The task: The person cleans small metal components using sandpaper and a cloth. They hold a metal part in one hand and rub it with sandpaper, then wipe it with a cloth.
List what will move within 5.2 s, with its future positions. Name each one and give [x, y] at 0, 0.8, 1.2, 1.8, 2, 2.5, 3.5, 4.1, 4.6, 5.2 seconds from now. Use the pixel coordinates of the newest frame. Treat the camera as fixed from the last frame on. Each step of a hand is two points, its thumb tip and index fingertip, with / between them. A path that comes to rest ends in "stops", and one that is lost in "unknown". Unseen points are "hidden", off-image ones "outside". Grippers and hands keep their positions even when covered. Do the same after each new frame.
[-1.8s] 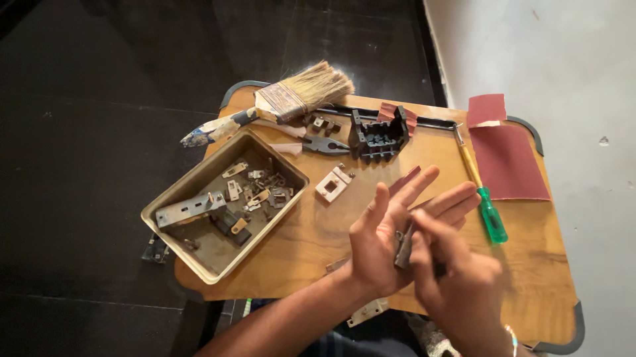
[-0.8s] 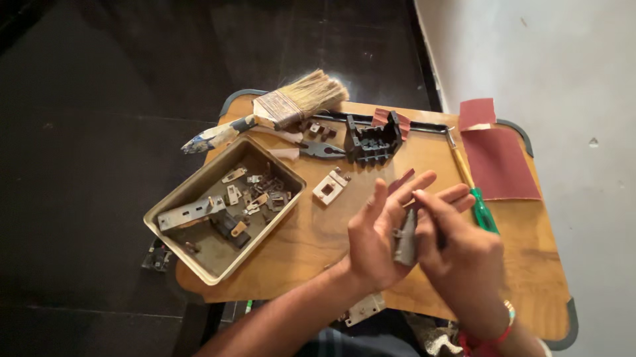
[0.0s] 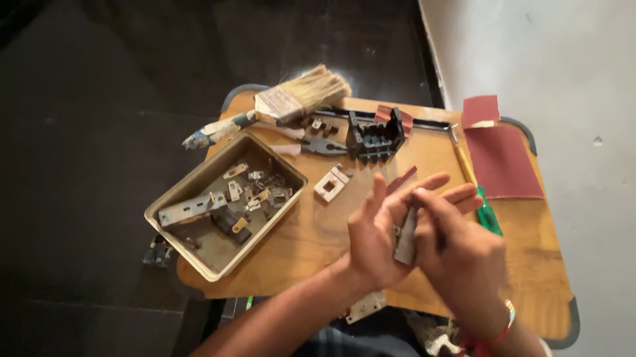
small grey metal block: [405, 236] [406, 229] [406, 239] [407, 234] [399, 219] [400, 232] [401, 222] [399, 231] [401, 234] [401, 220]
left hand: [373, 170]/[450, 171] [367, 169]/[434, 165] [371, 171]/[435, 166] [362, 163]/[433, 158] [352, 158]/[423, 160] [356, 162]/[427, 168] [351, 158]/[423, 159] [355, 162]/[425, 163] [356, 164]/[434, 167] [353, 158]/[432, 169]
right hand: [422, 212]/[420, 194] [422, 232]/[419, 211] [423, 224]/[418, 203] [423, 215]/[417, 190] [405, 239]/[396, 218] [410, 231]/[405, 209] [404, 255]/[397, 231] [406, 242]/[403, 220] [412, 227]/[408, 206] [405, 259]/[397, 235]

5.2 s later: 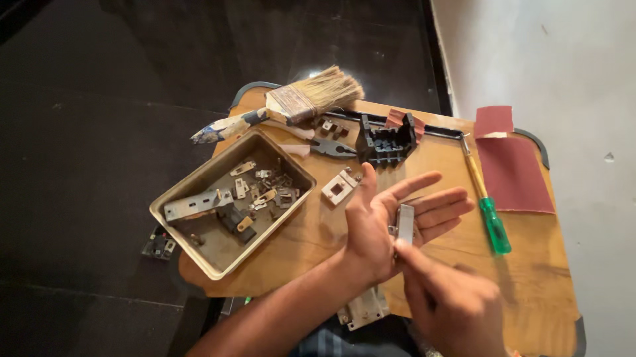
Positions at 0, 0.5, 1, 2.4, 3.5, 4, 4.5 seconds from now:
small grey metal block: [404, 228] [406, 248] [402, 224] [399, 229] [406, 230] [388, 209] [392, 208]
left hand: [361, 164]/[438, 179] [364, 175]/[441, 186] [358, 169]/[432, 178] [362, 163]/[434, 177] [370, 160]/[443, 177] [350, 146]/[420, 156] [357, 144]/[424, 151]
right hand: [407, 267]/[401, 243] [418, 244]/[416, 218] [404, 259]/[402, 236] [410, 228]/[408, 206] [415, 223]/[411, 200] [402, 245]/[396, 220] [411, 221]/[405, 199]

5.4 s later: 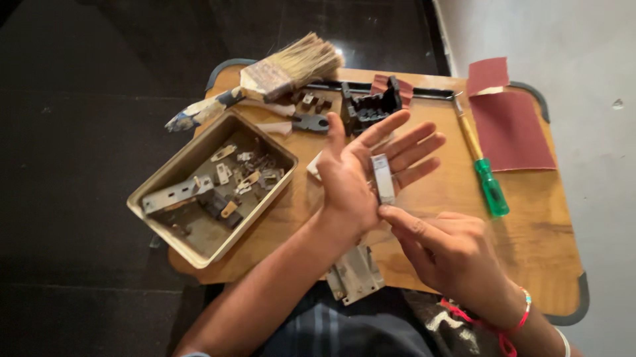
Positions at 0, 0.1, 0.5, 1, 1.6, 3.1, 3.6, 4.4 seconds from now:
small grey metal block: [383, 179] [386, 175] [396, 202] [371, 186] [366, 187] hidden hidden hidden
grey cloth: [437, 321] [437, 321] [437, 321] [437, 321] [437, 321] [444, 273] [455, 253] [430, 258]
left hand: [325, 113]/[408, 115] [334, 119]/[420, 125] [355, 138]/[441, 148] [316, 126]/[400, 131] [306, 135]/[376, 120] [409, 155]/[459, 152] [417, 176]/[463, 170] [403, 114]/[451, 119]
right hand: [397, 230]/[384, 206] [403, 208]/[391, 188] [407, 194]/[400, 171] [397, 240]/[384, 217] [378, 106]/[374, 85] [428, 166]/[448, 165] [454, 110]/[477, 127] [427, 159]/[434, 157]

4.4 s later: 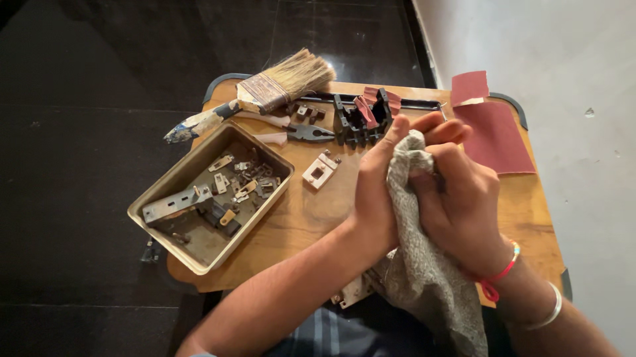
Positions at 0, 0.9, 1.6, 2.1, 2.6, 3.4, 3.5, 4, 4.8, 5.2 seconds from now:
small grey metal block: hidden [349, 164] hidden hidden hidden hidden hidden hidden hidden [380, 181]
grey cloth: [425, 258] [453, 258] [434, 286] [433, 285] [450, 277] [526, 284] [539, 283] [593, 330] [498, 285] [498, 285]
green-handled screwdriver: [460, 160] [460, 160] [471, 160] [468, 159] [460, 148] [452, 148] [452, 147] [453, 154] [418, 184] [427, 189]
left hand: [393, 118]/[440, 122] [388, 147]/[384, 154] [453, 183]/[483, 174] [472, 180]/[493, 173] [469, 171]/[478, 158] [461, 170]/[472, 155] [459, 170]/[470, 156] [459, 178]/[468, 166] [417, 201]/[432, 190] [373, 129]/[409, 149]
right hand: [418, 161]/[425, 159] [469, 191]/[474, 182] [371, 264]/[363, 226] [372, 250]/[361, 214] [395, 235]/[388, 195] [490, 241]/[482, 202] [507, 232]/[496, 200] [579, 283]/[563, 244] [421, 232]/[438, 201] [441, 216]/[444, 198]

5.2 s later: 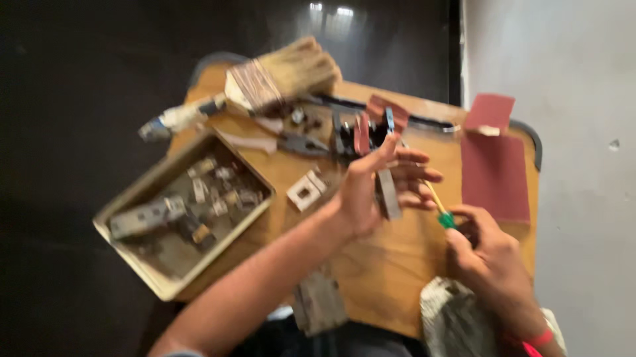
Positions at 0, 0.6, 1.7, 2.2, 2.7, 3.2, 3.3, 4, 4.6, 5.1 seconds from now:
small grey metal block: [388, 193] [422, 203] [423, 179] [428, 161] [419, 144] [440, 158] [447, 169] [422, 175] [427, 182] [431, 189]
grey cloth: [459, 322] [459, 322] [459, 322] [459, 322] [459, 322] [459, 322] [459, 322] [505, 313] [507, 290] [528, 313]
green-handled screwdriver: [438, 203] [461, 187] [473, 196] stops
worn creased sandpaper square: [387, 112] [387, 112] [387, 112] [382, 95] [395, 92] stops
left hand: [385, 136]/[423, 159] [383, 146]/[448, 145] [393, 115]/[443, 134] [392, 99]/[444, 116] [387, 89]/[432, 101] [394, 104]/[452, 88] [410, 124]/[465, 110] [414, 170]/[417, 175] [444, 229]/[465, 213] [436, 197]/[440, 182]
right hand: [450, 233]/[455, 213] [473, 212]/[483, 188] [417, 83]/[415, 70] [377, 82]/[387, 96] [401, 60]/[402, 81] [446, 186]/[461, 155] [459, 189]/[457, 177] [475, 307]/[474, 263] [462, 217]/[467, 210] [519, 261]/[516, 247]

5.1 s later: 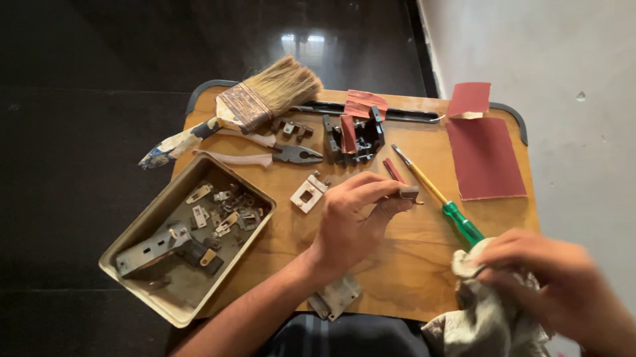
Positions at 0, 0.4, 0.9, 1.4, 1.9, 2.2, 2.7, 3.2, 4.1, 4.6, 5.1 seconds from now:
small grey metal block: [402, 194] [366, 181] [342, 180] [363, 201] [389, 199] [391, 202] [393, 208] [394, 210] [398, 224] [390, 203] [398, 207]
small folded red sandpaper piece: [348, 134] [348, 134] [348, 134] [393, 128] [408, 192] [402, 200] [405, 214] [406, 216] [431, 190] [440, 209] [419, 207]
grey cloth: [489, 312] [475, 315] [456, 333] stops
left hand: [408, 202]/[410, 188] [369, 185]/[368, 182] [321, 165]/[343, 168] [383, 216]/[375, 197] [390, 211]/[390, 200] [394, 220]/[385, 215] [397, 228]/[391, 220] [395, 236]/[384, 226] [396, 232]/[396, 220] [400, 210]/[397, 193] [402, 214]/[400, 200]
right hand: [492, 261]/[489, 248] [447, 292]/[447, 282] [373, 140]/[377, 134] [396, 127]/[401, 111] [423, 206]/[427, 187] [406, 207]/[415, 197] [409, 215]/[422, 206] [412, 216]/[424, 210] [434, 185]/[444, 192] [453, 195]/[458, 192] [432, 207]/[437, 200]

